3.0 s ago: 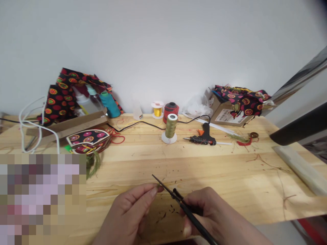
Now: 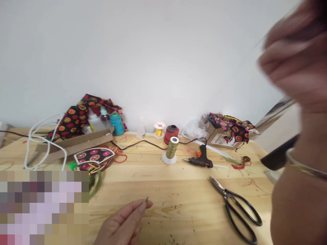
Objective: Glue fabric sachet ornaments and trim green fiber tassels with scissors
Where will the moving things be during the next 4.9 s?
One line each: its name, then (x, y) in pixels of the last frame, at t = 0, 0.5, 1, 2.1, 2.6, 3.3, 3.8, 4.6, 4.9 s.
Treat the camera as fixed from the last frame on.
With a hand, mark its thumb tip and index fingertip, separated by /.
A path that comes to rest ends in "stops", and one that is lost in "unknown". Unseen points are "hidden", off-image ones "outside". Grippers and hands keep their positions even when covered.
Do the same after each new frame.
small bunch of green threads: hidden (146, 196) hidden (160, 198) (162, 199) (160, 197) (160, 198) stops

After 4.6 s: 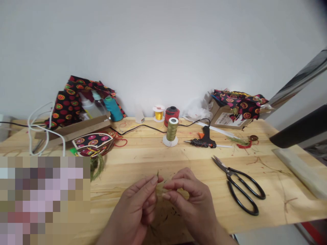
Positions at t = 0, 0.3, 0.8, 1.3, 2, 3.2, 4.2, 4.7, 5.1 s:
small bunch of green threads: (157, 178) (159, 179) (162, 184) (166, 186) (167, 186) (169, 191) (167, 186) (161, 189) (157, 182)
left hand: (160, 177)/(161, 181) (162, 177)/(163, 182) (166, 181)/(169, 191) (169, 183)/(171, 203) (171, 185)/(173, 199) (173, 188)/(175, 205) (171, 187)/(172, 201) (162, 178)/(166, 180) unknown
right hand: (164, 192)/(163, 189) (165, 190)/(164, 196) (165, 200)/(165, 208) (169, 187)/(168, 189) (178, 170)/(173, 178) (169, 189)/(172, 189) (173, 175)/(169, 180) (169, 175)/(159, 166) (164, 187)/(162, 197)

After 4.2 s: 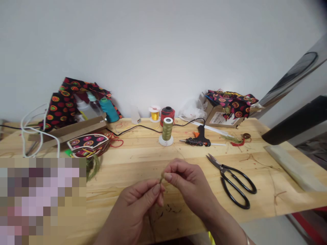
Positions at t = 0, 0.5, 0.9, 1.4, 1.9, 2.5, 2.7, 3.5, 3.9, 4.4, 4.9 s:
black-handled scissors: (229, 176) (229, 176) (229, 176) (229, 176) (229, 176) (229, 176) (229, 176) (228, 175) (227, 177) (209, 185) (178, 198)
small bunch of green threads: (161, 182) (154, 185) (151, 179) (155, 176) (179, 183) (172, 189) (170, 191) (159, 183) (157, 181) (153, 180) (156, 183)
left hand: (165, 184)/(165, 196) (155, 175)/(159, 176) unknown
right hand: (166, 172)/(163, 177) (162, 172)/(152, 163) (157, 183)/(155, 193) (182, 174)/(182, 181) (188, 179)/(186, 189) (182, 190)/(177, 201) (182, 191)/(175, 200) (232, 183)/(230, 175) (232, 191)/(225, 180) unknown

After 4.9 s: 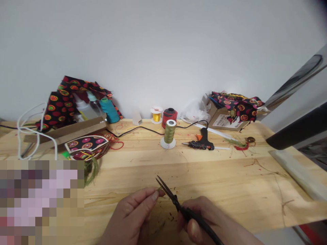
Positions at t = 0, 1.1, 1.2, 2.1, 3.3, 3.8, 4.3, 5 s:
black-handled scissors: (185, 212) (201, 221) (215, 197) (236, 180) stops
small bunch of green threads: (159, 192) (148, 181) (148, 181) (147, 181) (159, 179) (158, 181) (158, 180) (165, 185)
left hand: (165, 194)/(166, 191) (150, 182)/(152, 182) (150, 183)/(152, 182) (150, 182)/(152, 183) (161, 174)/(163, 178) (161, 177)/(162, 179) (163, 177)/(162, 180) (172, 183)/(177, 181)
right hand: (187, 222)/(177, 223) (198, 235)/(204, 239) (214, 205)/(217, 206) (177, 189)/(172, 194) (167, 185)/(164, 195) (166, 188)/(163, 199) (165, 189)/(162, 200) (163, 184)/(166, 185)

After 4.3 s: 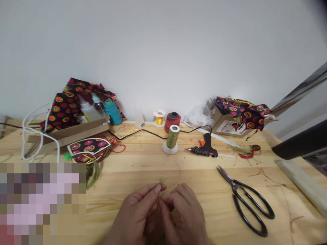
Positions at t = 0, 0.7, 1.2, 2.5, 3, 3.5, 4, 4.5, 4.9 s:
small bunch of green threads: (160, 189) (167, 196) (172, 191) (163, 204) (163, 190) (163, 178) (167, 186) (168, 180) (159, 186)
left hand: (165, 186)/(164, 188) (174, 194)/(180, 191) (169, 193)/(178, 201) (167, 190)/(168, 190) (169, 183)/(170, 187) (168, 178)/(168, 187) (172, 182)/(163, 205) (169, 181)/(165, 201) (161, 178)/(165, 187)
right hand: (167, 199)/(163, 210) (165, 194)/(168, 195) (176, 181)/(178, 189) unknown

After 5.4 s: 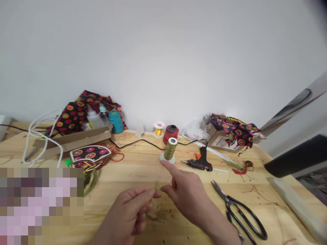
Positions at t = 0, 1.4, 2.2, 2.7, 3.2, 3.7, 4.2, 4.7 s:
black-handled scissors: (236, 209) (235, 212) hidden hidden (182, 236) (221, 222) (245, 213) (241, 210)
small bunch of green threads: (155, 190) (147, 208) (155, 205) (158, 213) (158, 214) (145, 200) (148, 201) (161, 212)
left hand: (160, 189)/(159, 197) (150, 205)/(151, 214) (160, 203)/(159, 213) (161, 211)/(157, 231) (160, 212)/(158, 228) (150, 199)/(148, 204) (154, 202)/(152, 208) (166, 211)/(164, 225)
right hand: (167, 184)/(162, 161) (238, 218)/(235, 210) unknown

